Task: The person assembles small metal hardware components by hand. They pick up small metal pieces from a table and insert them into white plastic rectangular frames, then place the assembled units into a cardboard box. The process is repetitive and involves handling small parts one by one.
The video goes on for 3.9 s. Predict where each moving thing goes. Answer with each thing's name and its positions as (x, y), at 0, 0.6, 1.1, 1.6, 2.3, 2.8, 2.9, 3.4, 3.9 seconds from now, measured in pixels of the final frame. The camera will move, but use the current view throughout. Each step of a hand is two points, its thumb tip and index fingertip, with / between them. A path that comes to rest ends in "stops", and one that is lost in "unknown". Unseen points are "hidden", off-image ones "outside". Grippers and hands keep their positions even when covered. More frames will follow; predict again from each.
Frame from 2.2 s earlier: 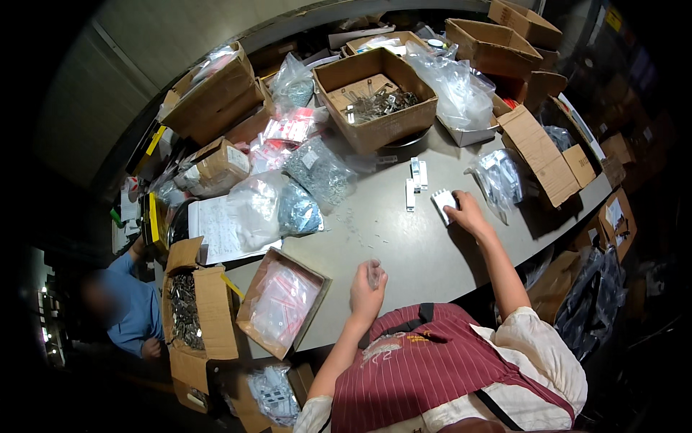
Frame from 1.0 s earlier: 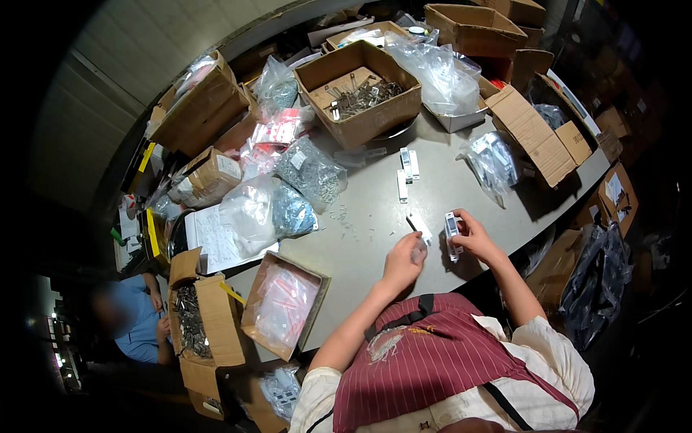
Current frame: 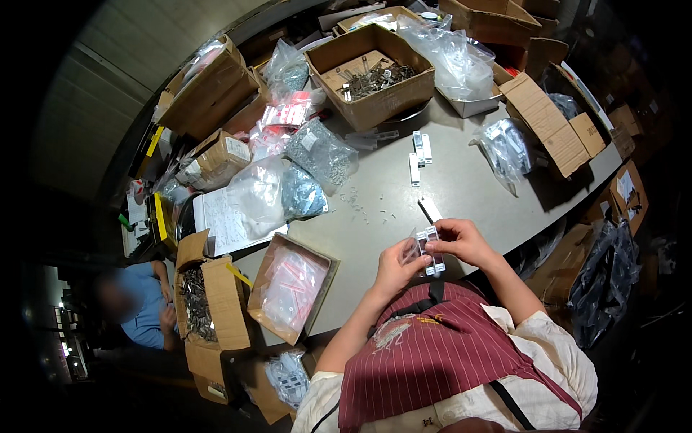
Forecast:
pair of white plastic frames: (430, 249) (437, 225) (406, 241) (400, 248) (397, 260) (404, 261) (404, 257) (395, 256) (332, 311)
small clear zip bag: (409, 252) (413, 254) (411, 269) (407, 269) (398, 262) (402, 257) (402, 253) (393, 254) (330, 309)
left hand: (429, 258)/(425, 250) (423, 266)/(428, 240) (422, 265)/(424, 243) (414, 258)/(415, 240) (408, 262)/(414, 243) (404, 248)/(402, 241) (398, 244)/(398, 238) (381, 247)/(379, 244) (310, 306)/(309, 306)
right hand: (430, 247)/(428, 239) (439, 223)/(436, 217) (407, 241)/(404, 232) (401, 244)/(394, 229) (410, 251)/(402, 243) (406, 243)/(405, 233) (407, 240)/(406, 232) (396, 251)/(393, 239) (352, 298)/(349, 291)

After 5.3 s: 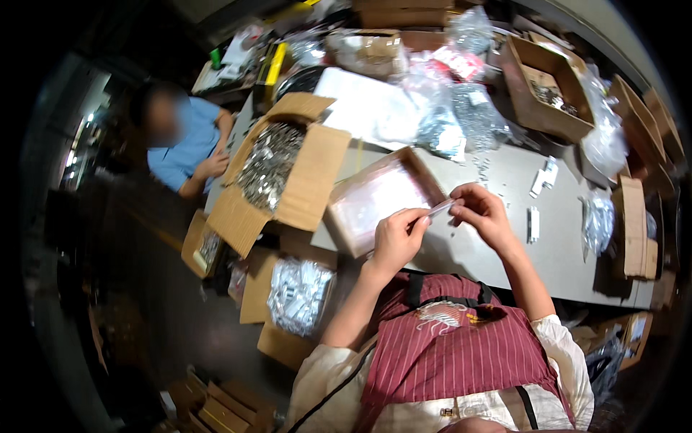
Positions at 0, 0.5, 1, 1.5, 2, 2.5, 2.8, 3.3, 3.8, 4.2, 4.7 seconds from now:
pair of white plastic frames: (533, 224) (533, 224) (533, 224) (533, 224) (533, 224) (533, 224) (533, 224) (533, 224) (533, 224) (528, 224) (499, 235)
small clear zip bag: (439, 210) (466, 257) (494, 239) (475, 240) (471, 234) (480, 235) (487, 231) (487, 230) (483, 228) (482, 227) (485, 234)
left hand: (425, 220)/(426, 214) (462, 233)/(458, 232) (494, 243)/(493, 231) (476, 246)/(477, 230) (478, 236)/(477, 223) (482, 239)/(485, 225) (489, 238)/(491, 225) (494, 237)/(495, 220) (490, 237)/(490, 221) (491, 233)/(493, 222) (497, 238)/(496, 228)
right hand: (452, 211)/(450, 198) (471, 257)/(465, 238) (512, 263)/(503, 240) (499, 216)/(503, 201) (492, 216)/(491, 204) (500, 218)/(503, 212) (513, 218)/(510, 220) (504, 221)/(515, 219) (503, 219)/(502, 217) (527, 219)/(538, 214) (504, 234)/(505, 223)

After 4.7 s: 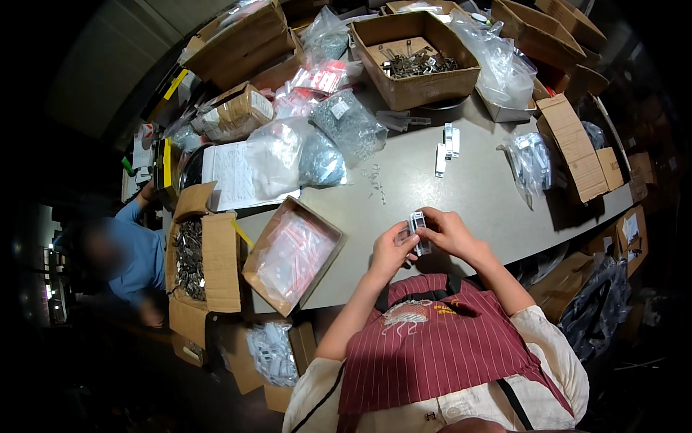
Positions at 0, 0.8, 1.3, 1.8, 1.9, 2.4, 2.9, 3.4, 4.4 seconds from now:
pair of white plastic frames: (418, 232) (425, 240) (428, 231) (428, 234) (427, 237) (418, 254) (414, 254) (414, 225) hidden
small clear zip bag: (403, 237) (407, 247) (419, 259) (417, 260) (418, 263) (415, 264) (411, 258) (410, 223) (400, 241)
left hand: (416, 236)/(414, 225) (417, 245)/(417, 232) (436, 262)/(441, 245) (431, 256)/(439, 238) (435, 257)/(441, 241) (426, 254)/(432, 242) (415, 261)/(432, 223) (416, 228)/(417, 205) (388, 236)/(386, 237)
right hand: (421, 231)/(419, 218) (424, 235)/(425, 230) (434, 228)/(430, 216) (436, 236)/(430, 223) (432, 237)/(424, 227) (430, 238)/(414, 231) (434, 250)/(416, 240) (428, 219)/(428, 212) (405, 241)/(406, 232)

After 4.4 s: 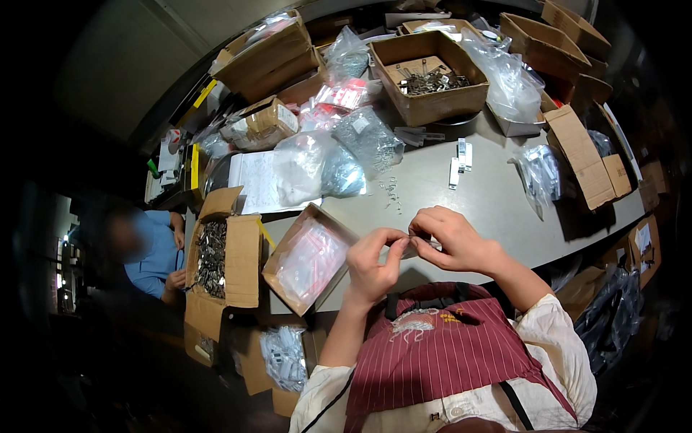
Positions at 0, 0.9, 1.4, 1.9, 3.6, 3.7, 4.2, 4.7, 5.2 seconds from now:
pair of white plastic frames: hidden (291, 323) (275, 368) (288, 362) hidden hidden hidden hidden hidden
small clear zip bag: (412, 242) (291, 323) (275, 368) (288, 362) hidden hidden hidden hidden hidden
left hand: (401, 238)/(399, 239) (261, 303)/(267, 305) (253, 352)/(253, 353) (271, 369)/(268, 368) (398, 247)/(386, 248) (407, 248)/(395, 243) (406, 250)/(399, 240) (400, 253)/(394, 239) (400, 252)/(396, 240)
right hand: (417, 244)/(418, 235) (323, 271)/(326, 271) (336, 248)/(342, 237) (344, 237)/(345, 231) (423, 238)/(405, 218) (426, 247)/(404, 236) (420, 234)/(405, 224) (416, 213)/(404, 202) (416, 233)/(414, 227)

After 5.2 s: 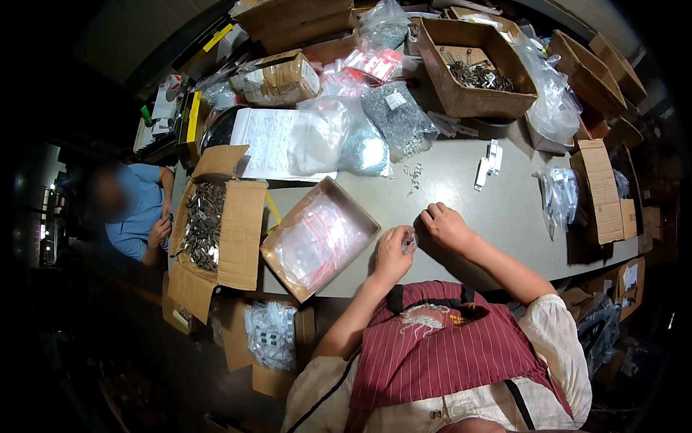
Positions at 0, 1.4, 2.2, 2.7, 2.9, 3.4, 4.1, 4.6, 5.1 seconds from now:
pair of white plastic frames: (484, 167) (484, 167) (484, 167) (484, 167) (486, 163) (479, 180) (453, 232) (456, 220) (463, 234)
white plastic frame: hidden hidden hidden hidden hidden (476, 166) (467, 197) (457, 224) (457, 224)
small clear zip bag: (408, 241) (418, 234) (411, 234) (413, 236) (409, 244) (412, 243) (439, 221) (427, 230) (433, 226)
left hand: (412, 244)/(411, 230) (430, 239)/(427, 220) (423, 240)/(424, 224) (419, 244)/(416, 226) (418, 247)/(412, 229) (421, 244)/(420, 234) (454, 223)/(450, 219) (434, 210)/(434, 210) (447, 224)/(445, 223)
right hand: (430, 226)/(429, 219) (442, 203)/(442, 195) (437, 214)/(438, 208) (441, 199)/(439, 190) (471, 173)/(480, 164) (478, 180)/(486, 178) (452, 243)/(457, 231) (482, 234)/(488, 232) (483, 229)/(475, 239)

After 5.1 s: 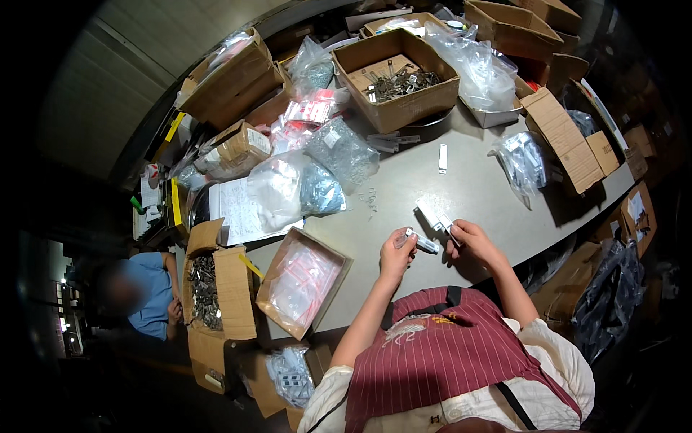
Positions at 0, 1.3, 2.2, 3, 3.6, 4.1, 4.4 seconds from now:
pair of white plastic frames: (432, 238) (448, 233) (430, 233) (425, 248) (413, 263) (405, 261) (405, 264)
small clear zip bag: (403, 240) (418, 256) (425, 273) (424, 276) (416, 278) (406, 269) (406, 268)
left hand: (415, 234)/(415, 233) (436, 266)/(434, 245) (444, 270)/(444, 247) (441, 275)/(439, 252) (428, 263)/(430, 241) (413, 264)/(421, 230) (412, 270)/(421, 240)
right hand: (452, 226)/(448, 239) (449, 224)/(445, 216) (439, 220)/(435, 201) (435, 241)/(429, 223) (420, 254)/(412, 242) (417, 258)/(411, 247) (417, 265)/(420, 251)

